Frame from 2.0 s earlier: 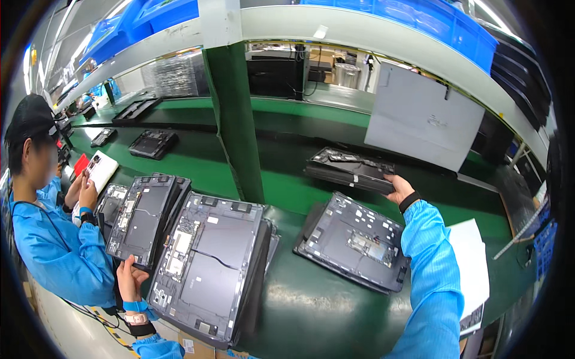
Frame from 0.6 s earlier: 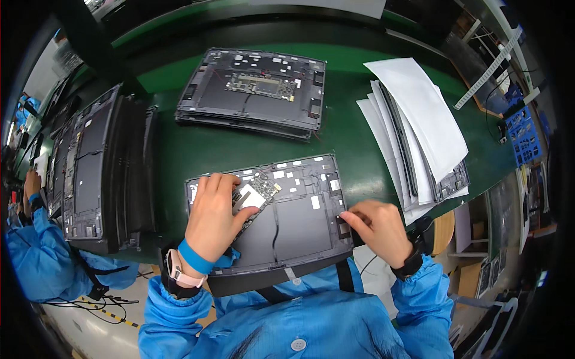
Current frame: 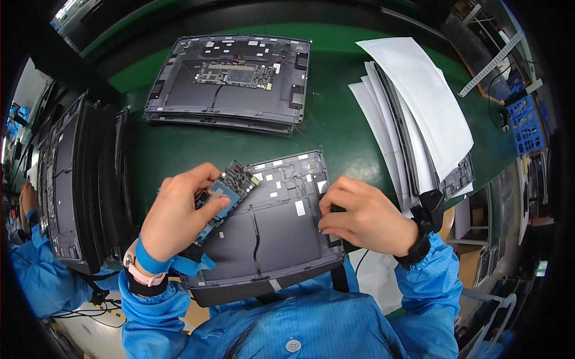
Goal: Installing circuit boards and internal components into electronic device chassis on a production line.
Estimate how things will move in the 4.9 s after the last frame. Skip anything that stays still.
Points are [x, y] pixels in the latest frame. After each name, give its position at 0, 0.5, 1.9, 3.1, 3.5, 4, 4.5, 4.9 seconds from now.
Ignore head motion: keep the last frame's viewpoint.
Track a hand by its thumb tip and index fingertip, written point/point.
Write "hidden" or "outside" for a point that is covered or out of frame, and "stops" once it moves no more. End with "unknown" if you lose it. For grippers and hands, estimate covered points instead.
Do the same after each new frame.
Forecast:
circuit board: [223, 199] [253, 190] [271, 198] [270, 201] [271, 197] [266, 196] [271, 193] [268, 187]
left hand: [227, 202]/[219, 185] [255, 191]/[250, 172] [270, 197]/[273, 182] [272, 203]/[268, 161] [272, 200]/[270, 158] [269, 196]/[268, 148] [274, 210]/[278, 200] [270, 212]/[273, 201]
right hand: [331, 232]/[328, 226] [315, 192]/[314, 188] [313, 190]/[313, 183] [308, 187]/[310, 181] [316, 189]/[318, 176] [353, 297]/[359, 276] [284, 223]/[285, 216] [281, 215]/[290, 216]

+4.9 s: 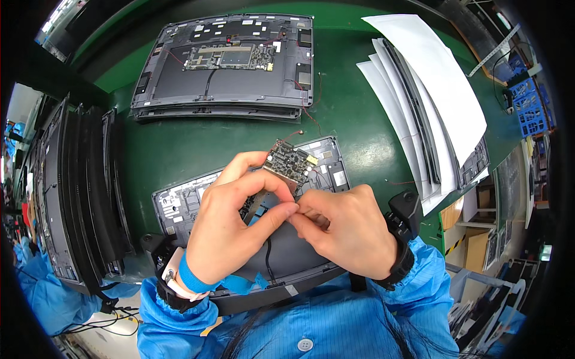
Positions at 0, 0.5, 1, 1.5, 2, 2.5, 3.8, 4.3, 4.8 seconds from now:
circuit board: [277, 183] [280, 192] [283, 200] [283, 202] [285, 204] [266, 190] [239, 191] [232, 193] [233, 195]
left hand: [281, 212]/[284, 200] [279, 209]/[286, 199] [273, 210]/[284, 198] [273, 213]/[286, 199] [278, 211]/[282, 157] [251, 198]/[273, 147] [170, 211]/[152, 156] [178, 285]/[155, 264] [213, 287]/[206, 258]
right hand: [293, 214]/[304, 214] [305, 211]/[305, 200] [328, 199]/[328, 189] [327, 195]/[326, 190] [328, 193]/[329, 188] [318, 184]/[317, 178] [275, 201]/[260, 187] [231, 217]/[209, 193] [232, 199]/[215, 184]

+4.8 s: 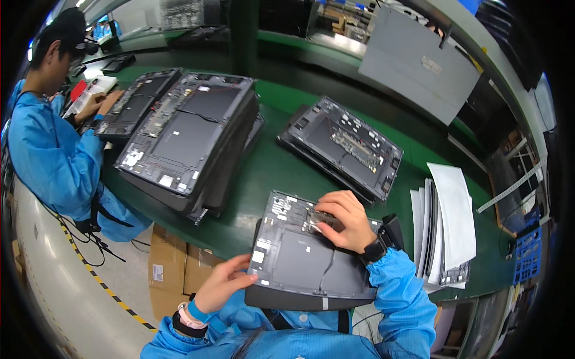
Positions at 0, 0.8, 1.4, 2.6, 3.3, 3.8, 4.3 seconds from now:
gray tablet chassis: [310, 249] [130, 97] [145, 94] [197, 104] hidden hidden hidden
circuit board: [322, 223] [109, 74] [133, 89] hidden hidden hidden hidden
gray tablet chassis: [344, 146] [345, 149] [346, 148] [327, 266] [308, 266] stops
circuit board: [357, 149] [354, 154] [351, 154] [323, 281] [319, 283] [314, 251] [321, 264]
left hand: [255, 277]/[255, 257] [67, 166]/[79, 153] [117, 119]/[127, 125] [297, 305]/[315, 279] [325, 286]/[336, 272] [329, 245]/[329, 233] [329, 252]/[330, 238]
right hand: [318, 226]/[318, 211] [396, 179]/[396, 176] [385, 166]/[384, 167] [387, 259]/[384, 255] [363, 291]/[368, 286] [365, 269]/[366, 264] [356, 263]/[361, 258]

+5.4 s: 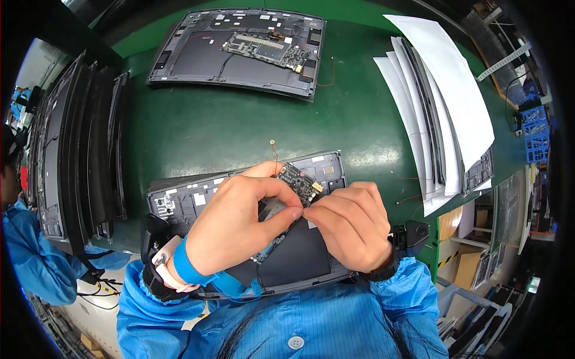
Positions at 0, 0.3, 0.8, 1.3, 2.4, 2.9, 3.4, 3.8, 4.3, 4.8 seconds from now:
circuit board: [285, 205] [284, 201] [282, 207] [280, 207] [277, 207] [277, 207] [277, 208] [275, 211] [276, 218] [272, 220]
left hand: [292, 216]/[290, 207] [287, 213]/[289, 202] [277, 213]/[283, 202] [276, 212]/[281, 204] [271, 215]/[277, 207] [271, 215]/[278, 206] [270, 214]/[276, 204] [277, 197]/[272, 147] [266, 206]/[276, 171] [267, 203]/[274, 161]
right hand: [320, 224]/[314, 205] [311, 213]/[316, 205] [318, 207]/[323, 198] [318, 205]/[322, 198] [317, 209]/[321, 203] [314, 207]/[318, 201] [312, 204]/[317, 199] [315, 199]/[319, 191] [316, 203]/[320, 195] [313, 202]/[316, 192]

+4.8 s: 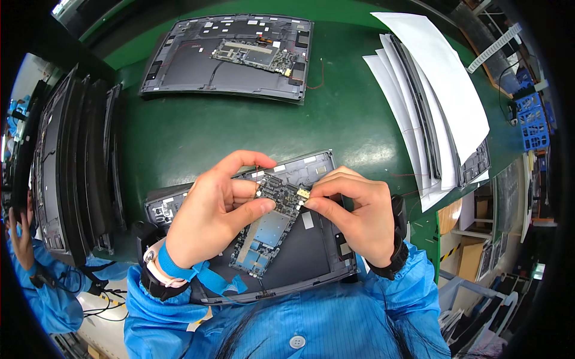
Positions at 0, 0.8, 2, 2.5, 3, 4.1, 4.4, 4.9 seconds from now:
circuit board: [269, 224] [262, 214] [269, 222] [272, 219] [273, 218] [276, 227] [275, 227] [272, 234]
left hand: [263, 208]/[268, 166] [259, 196]/[257, 137] [270, 209]/[280, 207] [282, 217]/[282, 205] [279, 217]/[278, 206] [273, 219]/[279, 207] [273, 217]/[277, 207] [271, 228]/[265, 212]
right hand: [309, 204]/[311, 195] [361, 238]/[359, 223] [319, 216]/[315, 203] [305, 225]/[302, 212] [297, 222]/[298, 212] [310, 218]/[315, 211] [309, 217]/[313, 211] [313, 218]/[319, 212]

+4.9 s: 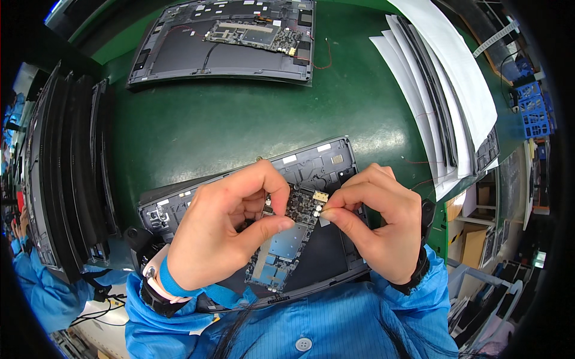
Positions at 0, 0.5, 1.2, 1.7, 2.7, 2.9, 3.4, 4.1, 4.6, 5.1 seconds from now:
gray tablet chassis: [256, 226] [256, 226] [256, 226] [256, 226] [251, 228] [253, 227] [253, 224] [254, 229] [253, 240] [250, 241]
circuit board: [284, 235] [276, 228] [264, 194] [230, 211] [235, 200] [231, 205] [230, 200] [231, 208] [234, 211] [230, 216]
left hand: [282, 228]/[275, 210] [276, 222]/[267, 185] [265, 196]/[270, 172] [156, 275]/[130, 248] [201, 288]/[183, 263] [207, 289]/[188, 262] [208, 285]/[188, 260] [212, 294]/[195, 265] [214, 313]/[201, 278] [213, 316]/[201, 281]
right hand: [329, 214]/[336, 208] [322, 203]/[325, 194] [334, 221]/[319, 205] [249, 237]/[206, 209] [234, 229]/[210, 213] [231, 232]/[212, 216] [230, 229]/[212, 213] [230, 232]/[202, 208] [238, 246]/[215, 223] [234, 250]/[216, 221]

